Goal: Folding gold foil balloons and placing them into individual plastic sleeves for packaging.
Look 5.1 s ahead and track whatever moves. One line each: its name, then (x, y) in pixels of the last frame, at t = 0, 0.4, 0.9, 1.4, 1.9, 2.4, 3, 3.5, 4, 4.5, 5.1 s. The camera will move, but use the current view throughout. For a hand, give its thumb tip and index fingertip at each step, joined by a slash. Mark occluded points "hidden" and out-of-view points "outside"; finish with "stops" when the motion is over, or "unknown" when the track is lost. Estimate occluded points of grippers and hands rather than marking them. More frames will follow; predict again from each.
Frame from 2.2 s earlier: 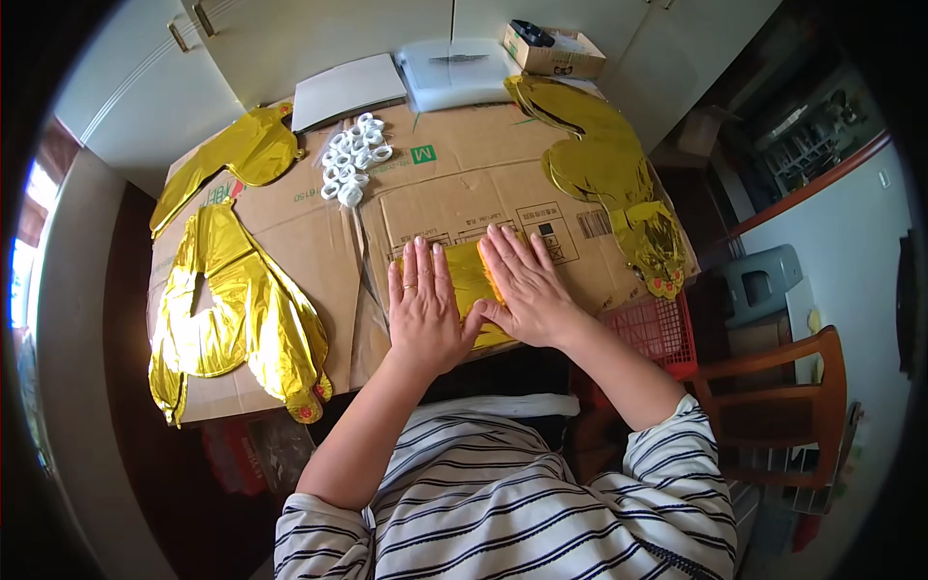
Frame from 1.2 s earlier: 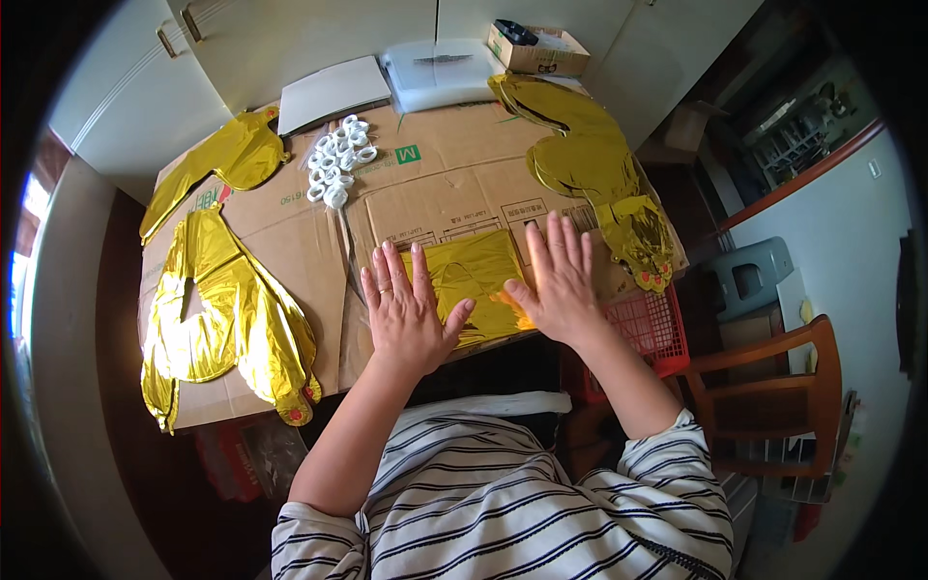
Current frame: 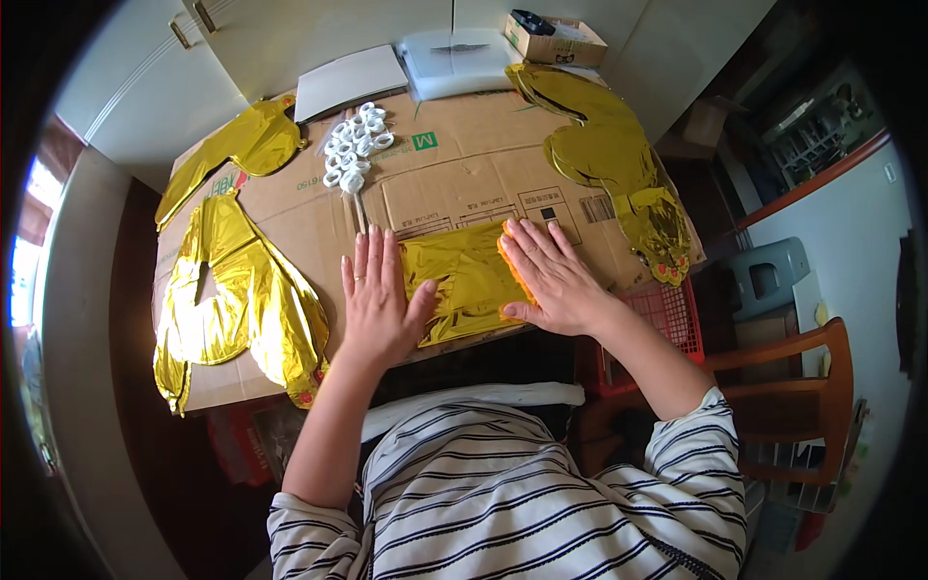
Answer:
white backing card: (351, 81) (351, 81) (351, 81) (351, 81) (351, 81) (351, 81) (349, 83) (346, 80) (277, 83) (453, 218) (621, 230)
left hand: (434, 284)/(384, 232) (433, 331)/(413, 248) (435, 330)/(410, 254) (419, 316)/(399, 250) (384, 318)/(376, 275) (293, 206)/(291, 189) (301, 150)/(301, 149) (288, 153)/(292, 155) (244, 117)/(284, 119) (396, 246)/(401, 218) (464, 298)/(422, 237)

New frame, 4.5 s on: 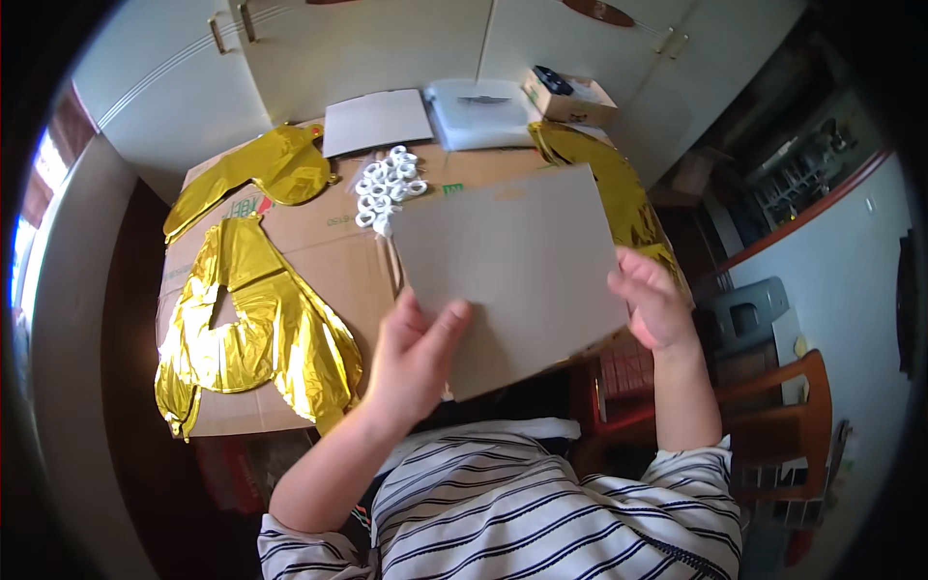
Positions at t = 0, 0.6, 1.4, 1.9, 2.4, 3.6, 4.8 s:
folded gold foil balloon: (495, 329) (495, 329) (505, 326) (512, 325) (520, 311) (506, 316) (506, 307)
white backing card: (510, 278) (624, 285) (543, 313) (505, 324) (506, 307) stops
white ribbon coil with straw: hidden hidden hidden hidden hidden (459, 219) (580, 323)
left hand: (461, 300)/(459, 273) (490, 344)/(452, 286) unknown
right hand: (612, 275)/(589, 247) (671, 285)/(661, 276) (590, 315)/(578, 308) (574, 324)/(568, 329) (575, 309)/(570, 313) (459, 224)/(460, 225) (582, 324)/(575, 324)

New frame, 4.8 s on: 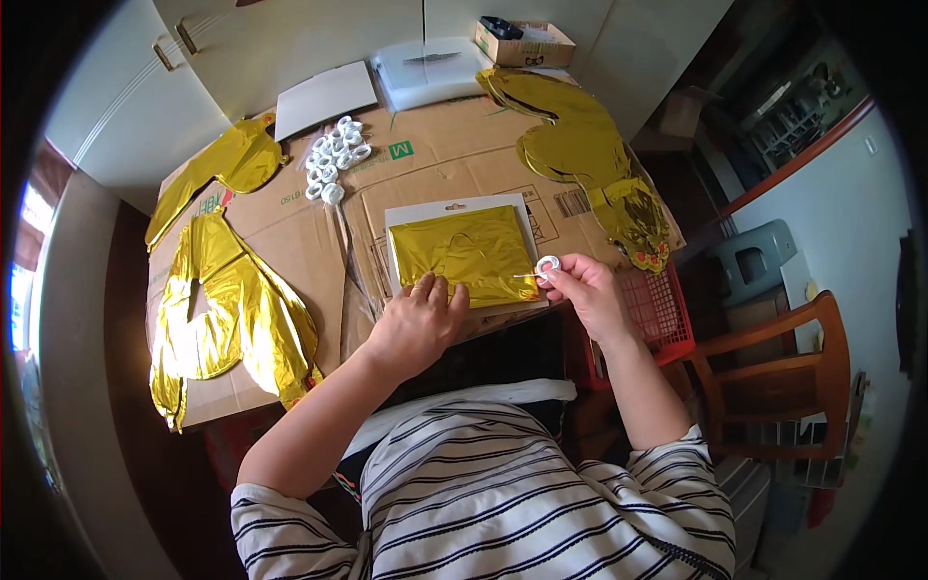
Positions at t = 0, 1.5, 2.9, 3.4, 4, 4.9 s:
folded gold foil balloon: (463, 258) (467, 231) (460, 236) (459, 234) (457, 231) (453, 259)
left hand: (458, 321)/(451, 290) (429, 274)/(449, 233) (433, 290)/(444, 260) (431, 286)/(442, 256) (429, 285)/(443, 254) (451, 354)/(449, 323)
right hand: (548, 268)/(543, 269) (478, 262)/(471, 248) (495, 297)/(494, 283) (484, 289)/(475, 272) (481, 292)/(473, 270) (451, 256)/(446, 218)

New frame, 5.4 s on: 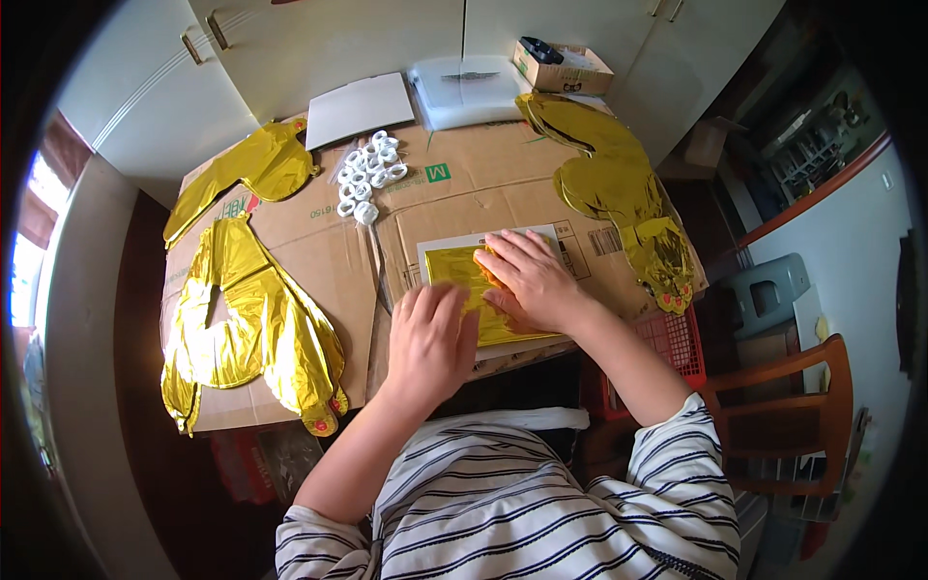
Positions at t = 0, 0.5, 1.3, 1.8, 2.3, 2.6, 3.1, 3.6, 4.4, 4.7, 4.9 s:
clear plastic sleeve: (470, 90) (470, 90) (470, 90) (470, 90) (470, 90) (470, 90) (462, 94) (464, 99) (366, 296) (324, 376) (326, 366)
left hand: (470, 319)/(463, 286) (493, 308)/(449, 254) (486, 303)/(445, 251) (481, 297)/(437, 245) (409, 332)/(387, 283) (412, 366)/(420, 345) (389, 335)/(396, 316) (385, 327)/(390, 307) (365, 294)/(317, 244) (328, 385)/(303, 344) (333, 393)/(305, 342)
right hand: (489, 294)/(483, 252) (516, 293)/(521, 245) (520, 296)/(530, 247) (524, 291)/(530, 242) (550, 247)/(545, 219) (486, 127)/(488, 117) (455, 108)/(475, 99) (470, 97)/(477, 96) (359, 303)/(365, 289) (339, 374)/(344, 362) (332, 374)/(337, 365)

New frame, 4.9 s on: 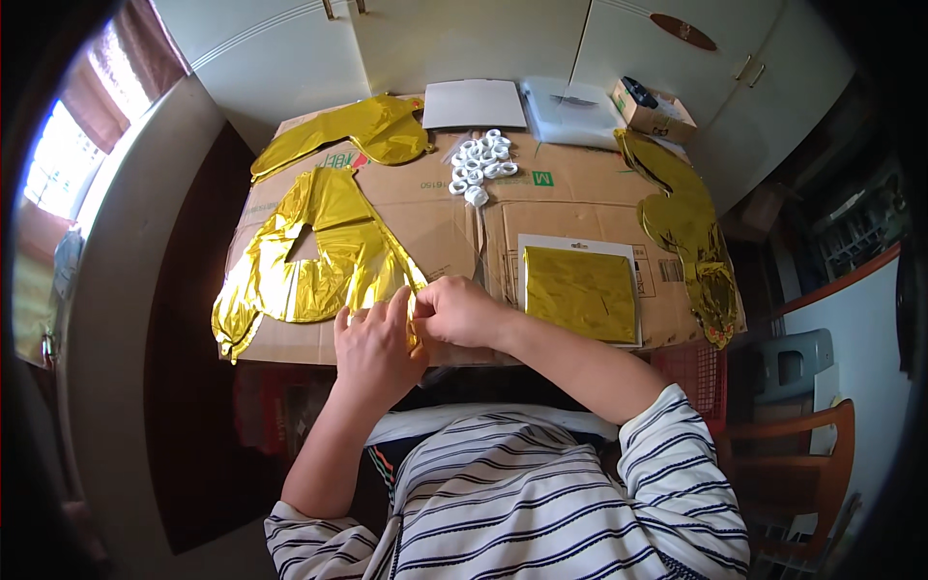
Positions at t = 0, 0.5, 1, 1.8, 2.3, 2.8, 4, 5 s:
folded gold foil balloon: (580, 293) (580, 293) (580, 293) (590, 322) (631, 359) (612, 419) (591, 389) (584, 380)
white backing card: (580, 289) (580, 289) (580, 289) (589, 318) (628, 353) (605, 414) (589, 385) (584, 376)
clear plastic sleeve: (416, 319) (441, 299) (446, 292) (466, 301) (515, 304) (551, 293) (547, 294) (554, 281)
left hand: (414, 347)/(402, 291) (395, 330)/(392, 321) (385, 328)/(386, 314) (408, 335)/(406, 326) (466, 319)/(460, 320) (536, 328)/(527, 326) (501, 357)/(502, 352) (509, 353)/(511, 348)
right hand: (417, 328)/(422, 322) (570, 387)/(569, 393) (626, 363)/(643, 334) (605, 359)/(591, 362) (647, 390)/(644, 382) (645, 430)/(634, 429) (615, 414)/(604, 411) (599, 414)/(589, 411)

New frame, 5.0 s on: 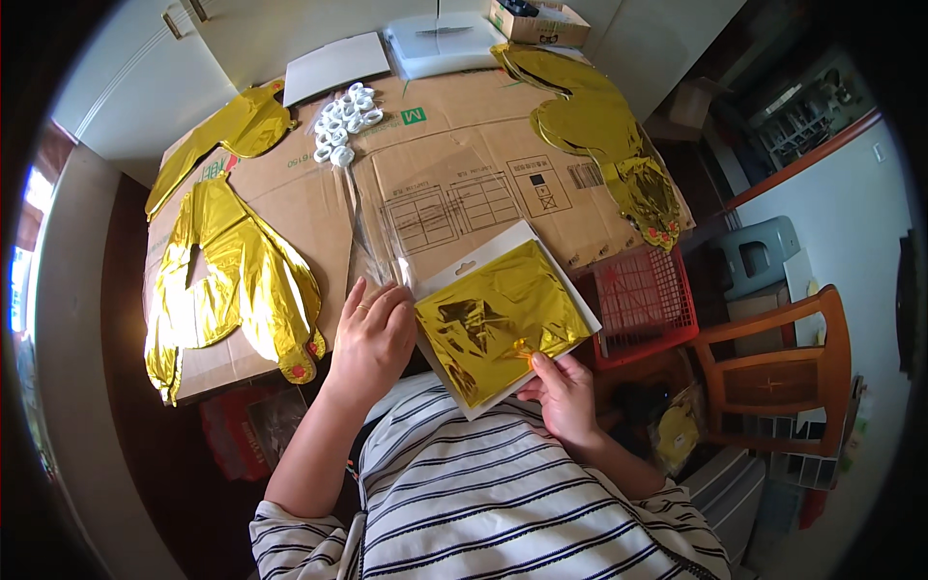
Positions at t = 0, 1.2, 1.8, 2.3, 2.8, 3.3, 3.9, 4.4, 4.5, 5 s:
folded gold foil balloon: (502, 322) (481, 314) (473, 315) (468, 311) (461, 318) (459, 312) (463, 309) (451, 303) (454, 299) (463, 276)
white backing card: (502, 318) (479, 310) (471, 310) (467, 308) (460, 315) (458, 309) (461, 306) (449, 299) (453, 295) (462, 271)
clear plastic sleeve: (432, 220) (400, 226) (387, 238) (384, 233) (380, 233) (378, 227) (380, 243) (401, 246) (407, 245) (442, 247)
left hand: (410, 314)/(410, 307) (390, 293)/(384, 289) (452, 262)/(450, 249) (448, 272)/(449, 245) (453, 253)/(441, 246) (460, 262)/(450, 252) (406, 296)/(389, 283) (408, 308)/(406, 289) (415, 304)/(412, 283) (452, 317)/(456, 287)
right hand: (539, 354)/(527, 352) (519, 344)/(507, 344) (506, 344)/(496, 349) (500, 342)/(486, 344) (492, 348)/(481, 352) (491, 341)/(478, 344) (493, 338)/(479, 340) (483, 336)/(469, 335) (486, 332)/(473, 330) (501, 319)/(487, 322)

